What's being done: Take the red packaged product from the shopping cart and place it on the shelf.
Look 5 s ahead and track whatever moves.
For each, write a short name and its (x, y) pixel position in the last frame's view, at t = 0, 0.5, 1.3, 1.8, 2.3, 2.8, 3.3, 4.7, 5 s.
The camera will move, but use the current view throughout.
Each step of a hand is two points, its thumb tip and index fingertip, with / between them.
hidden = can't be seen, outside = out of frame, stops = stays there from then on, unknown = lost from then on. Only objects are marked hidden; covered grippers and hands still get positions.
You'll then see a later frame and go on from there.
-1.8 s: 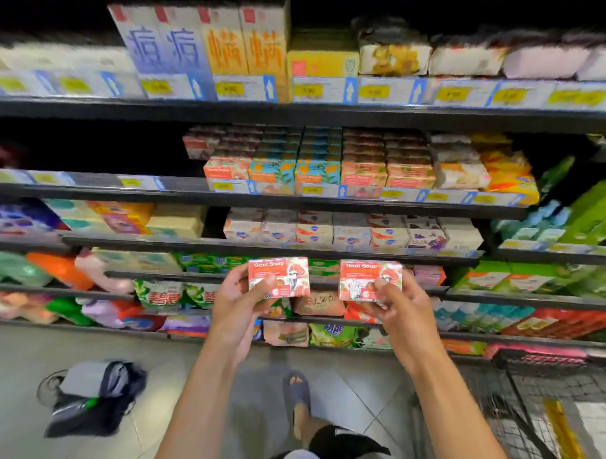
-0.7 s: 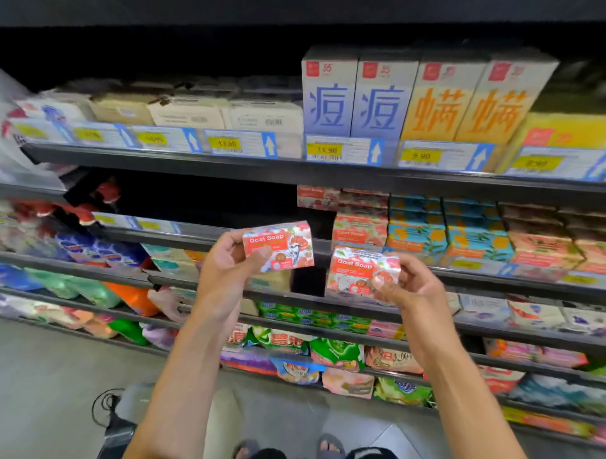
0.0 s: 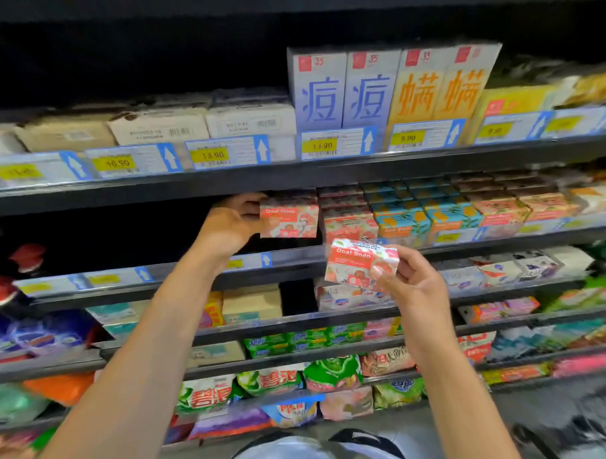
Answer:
red Goat Soap box: (289, 219) (292, 234) (298, 227) (299, 227) (299, 227) (299, 227) (299, 227) hidden hidden
red Goat Soap box: (362, 264) (364, 282) (361, 283) (344, 268) (298, 228) (297, 232) (298, 230) (296, 227) hidden
left hand: (276, 225)/(270, 202) (280, 231)/(272, 216) (288, 226)/(279, 215) (294, 220)/(292, 204) (285, 226)/(281, 209) (285, 229)/(281, 213) (286, 229)/(287, 213) (385, 323)/(398, 290) (514, 367)/(531, 329)
right hand: (372, 267)/(380, 251) (374, 287)/(381, 267) (371, 288)/(379, 267) (353, 272)/(365, 249) (342, 243)/(354, 217) (337, 258)/(346, 224) (341, 255)/(345, 223) (449, 355)/(478, 323) (580, 427)/outside

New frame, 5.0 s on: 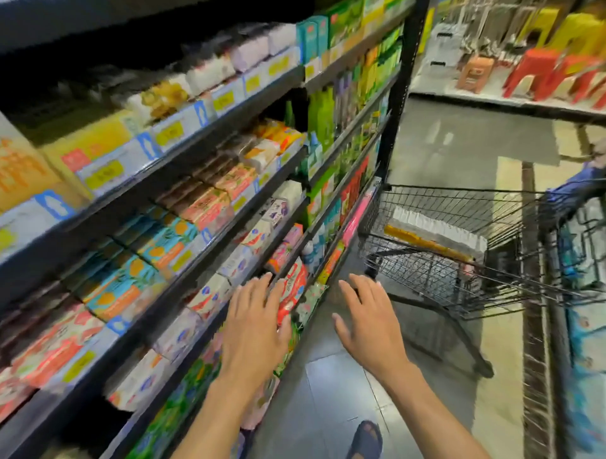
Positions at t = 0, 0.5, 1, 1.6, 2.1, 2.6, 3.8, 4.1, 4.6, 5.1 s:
red Goat Soap box: (467, 271) (467, 271) (467, 271) (467, 271) (467, 271) (467, 271) (467, 200) (470, 175) (443, 184) (382, 229)
left hand: (285, 320)/(279, 283) (397, 268)/(392, 242) (432, 222)/(429, 207) (444, 214)/(443, 202) (454, 215)/(446, 210) (452, 227)/(446, 219) (435, 188)/(425, 183) (424, 174)/(412, 166) (399, 212)/(375, 204) (350, 280)/(320, 269)
right hand: (335, 317)/(343, 285) (442, 278)/(455, 257) (475, 243)/(492, 232) (485, 229)/(498, 222) (473, 250)/(481, 249) (463, 267)/(474, 269) (473, 196)/(476, 194) (480, 164)/(482, 169) (451, 175)/(450, 177) (391, 218)/(385, 216)

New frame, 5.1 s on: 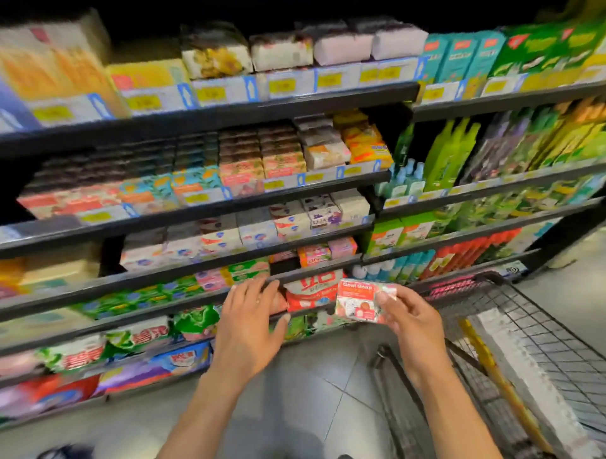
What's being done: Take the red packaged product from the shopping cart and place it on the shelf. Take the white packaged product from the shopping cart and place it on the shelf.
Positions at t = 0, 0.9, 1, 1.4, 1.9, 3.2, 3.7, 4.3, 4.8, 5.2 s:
red Goat Soap box: (365, 301) (63, 306) (58, 297) (24, 239) outside (34, 212) (32, 211) (32, 211) hidden hidden
left hand: (286, 316)/(275, 285) outside outside outside outside outside outside (88, 327)/(105, 294) (235, 371)/(258, 337) (354, 406)/(375, 374)
right hand: (379, 297)/(379, 291) (71, 305)/(76, 288) (66, 295)/(71, 278) (41, 239)/(41, 219) (14, 193)/(14, 173) (60, 209)/(54, 193) (73, 213)/(68, 193) (162, 352)/(186, 318) (301, 444)/(342, 430) outside

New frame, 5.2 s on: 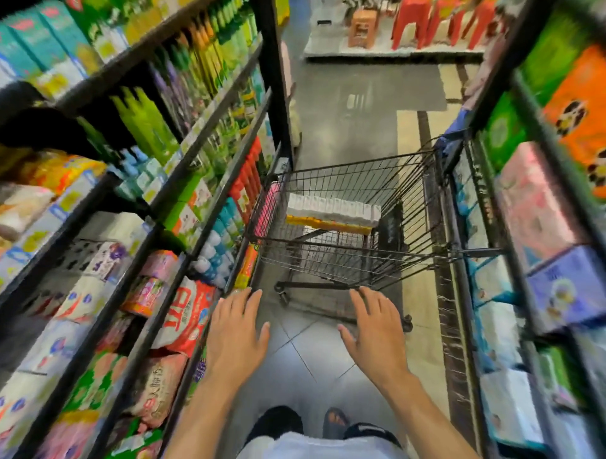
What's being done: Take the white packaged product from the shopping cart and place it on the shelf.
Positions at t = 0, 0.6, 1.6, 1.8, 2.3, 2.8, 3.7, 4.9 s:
white Goat Soap box: (293, 203) (293, 203) (293, 203) (293, 203) (293, 203) (293, 199) (272, 179) (226, 238)
white Goat Soap box: (299, 203) (299, 203) (299, 203) (299, 203) (299, 203) (300, 200) (298, 179) (270, 196)
left hand: (265, 328)/(256, 298) (295, 234)/(292, 215) (283, 180)/(278, 171) (286, 183)/(282, 175) (291, 200)/(289, 187) (289, 205)/(291, 188) (278, 182)/(265, 169) (221, 234)/(215, 237)
right hand: (338, 327)/(355, 293) (341, 243)/(357, 221) (310, 185)/(317, 174) (308, 187)/(313, 177) (297, 200)/(304, 188) (294, 203)/(303, 190) (287, 175)/(301, 170) (269, 189)/(263, 191)

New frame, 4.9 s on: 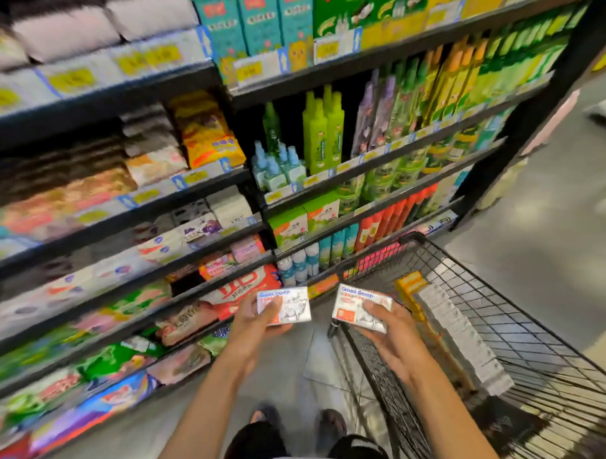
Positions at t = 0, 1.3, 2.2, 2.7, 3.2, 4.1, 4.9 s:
white Goat Soap box: (284, 306) outside outside outside outside outside outside
white Goat Soap box: (362, 309) outside outside outside outside outside outside
left hand: (279, 304)/(274, 297) outside outside outside outside outside outside
right hand: (364, 307)/(359, 297) outside outside outside outside outside outside

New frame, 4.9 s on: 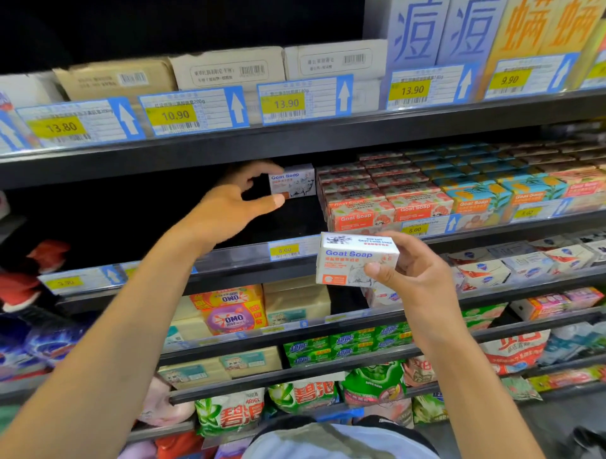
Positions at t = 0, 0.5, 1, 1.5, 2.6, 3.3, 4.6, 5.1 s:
white Goat Soap box: (357, 260) (322, 225) (288, 186) (296, 196) (293, 188) (297, 183) hidden hidden
left hand: (283, 198)/(285, 170) (298, 232)/(297, 201) (273, 193)/(270, 172) (280, 202)/(276, 184) (279, 200)/(276, 173) (346, 333)/(346, 285) outside outside
right hand: (370, 267)/(376, 238) (335, 225)/(343, 194) (340, 234)/(349, 201) (338, 234)/(348, 206) (337, 237)/(347, 207) (434, 332)/(461, 291) outside outside

